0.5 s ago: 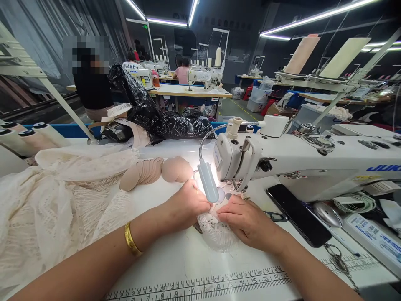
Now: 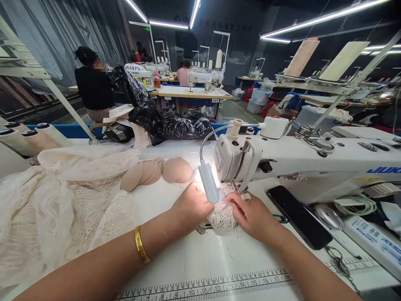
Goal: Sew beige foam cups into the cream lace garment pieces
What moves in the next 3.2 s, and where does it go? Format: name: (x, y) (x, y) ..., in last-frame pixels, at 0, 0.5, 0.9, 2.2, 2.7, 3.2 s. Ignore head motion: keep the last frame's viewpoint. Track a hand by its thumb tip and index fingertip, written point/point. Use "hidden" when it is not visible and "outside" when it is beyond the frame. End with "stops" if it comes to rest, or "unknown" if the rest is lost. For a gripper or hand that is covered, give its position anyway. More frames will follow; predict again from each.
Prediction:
cream lace garment piece: (221, 214) (220, 211) (210, 214) (217, 206) stops
right hand: (236, 204)/(227, 205) (238, 201)/(228, 197) (227, 214)/(212, 211) (232, 200)/(222, 198) (233, 197)/(229, 197) (232, 208)/(225, 213)

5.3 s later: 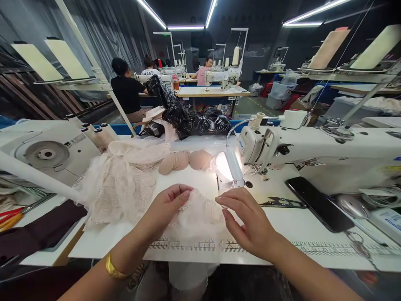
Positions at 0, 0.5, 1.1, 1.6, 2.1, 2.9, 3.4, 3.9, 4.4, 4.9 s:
cream lace garment piece: (199, 219) (204, 219) (201, 211) (201, 211) (201, 211) (213, 185) (211, 176) (210, 176) (211, 170) (216, 164)
beige foam cup: hidden hidden (204, 160) (194, 156) (209, 213) (220, 189) (224, 183) (223, 181) (220, 171) (220, 165)
left hand: (192, 189)/(191, 192) (197, 257)/(204, 224) (201, 165)/(206, 154) (191, 158)/(189, 162) (207, 214)/(200, 212) (217, 204)/(215, 212) (219, 191)/(221, 200) (230, 192)/(225, 201) (233, 186)/(229, 191) (236, 181)/(233, 186)
right hand: (227, 211)/(215, 201) (209, 237)/(206, 249) (223, 186)/(216, 187) (221, 192)/(217, 190) (218, 202)/(218, 191) (234, 195)/(234, 205) (244, 195)/(237, 200) (243, 198)/(238, 205) (243, 193)/(233, 195) (243, 190)/(234, 191)

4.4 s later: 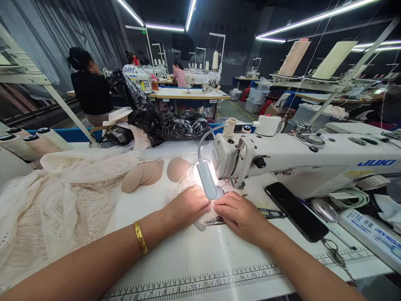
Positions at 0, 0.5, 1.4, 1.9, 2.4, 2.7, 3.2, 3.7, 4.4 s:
cream lace garment piece: (187, 184) (192, 176) (197, 176) (179, 225) (195, 261) (200, 258) (199, 243) (199, 241) (203, 234)
beige foam cup: (195, 186) (196, 179) (196, 175) (182, 231) (194, 279) (196, 274) (201, 252) (203, 250) (203, 245)
left hand: (210, 204)/(207, 210) (214, 198)/(211, 203) (207, 192)/(205, 198) (188, 268)/(206, 245) (189, 254)/(200, 234) (186, 252)/(201, 238) (180, 226)/(188, 222) (191, 222)/(200, 217) (197, 218)/(205, 215)
right hand: (222, 211)/(211, 215) (223, 206)/(213, 208) (224, 205)/(217, 206) (199, 245)/(200, 221) (209, 246)/(209, 220) (223, 232)/(220, 220) (214, 245)/(218, 214) (215, 246)/(220, 212) (209, 259)/(221, 208)

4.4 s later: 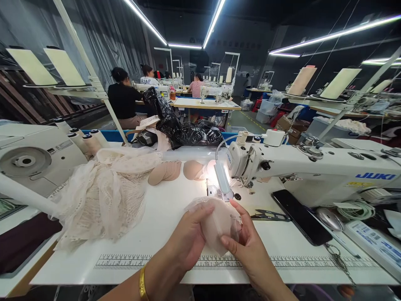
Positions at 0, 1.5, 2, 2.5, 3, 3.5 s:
cream lace garment piece: (216, 219) (233, 229) (229, 215) (229, 213) (228, 209) (221, 201)
beige foam cup: (217, 225) (229, 207) (224, 201) (222, 199) hidden hidden
left hand: (215, 201)/(219, 202) (211, 215)/(221, 226) (214, 202)/(217, 211) (210, 203)/(218, 208) (214, 200)/(217, 203) (213, 206)/(214, 204)

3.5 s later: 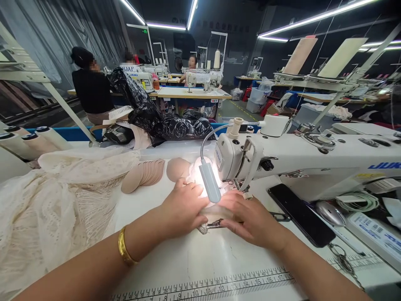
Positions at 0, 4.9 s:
right hand: (224, 216)/(218, 206) (229, 209)/(223, 211)

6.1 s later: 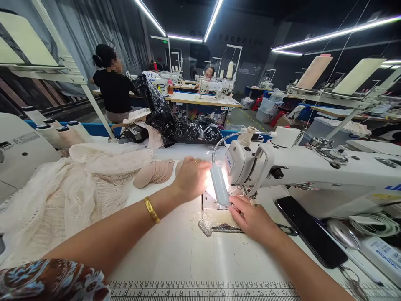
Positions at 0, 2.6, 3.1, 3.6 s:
black thread snips: (287, 229) hidden hidden (251, 230)
left hand: (206, 175)/(212, 177) (75, 191)/(82, 182) unknown

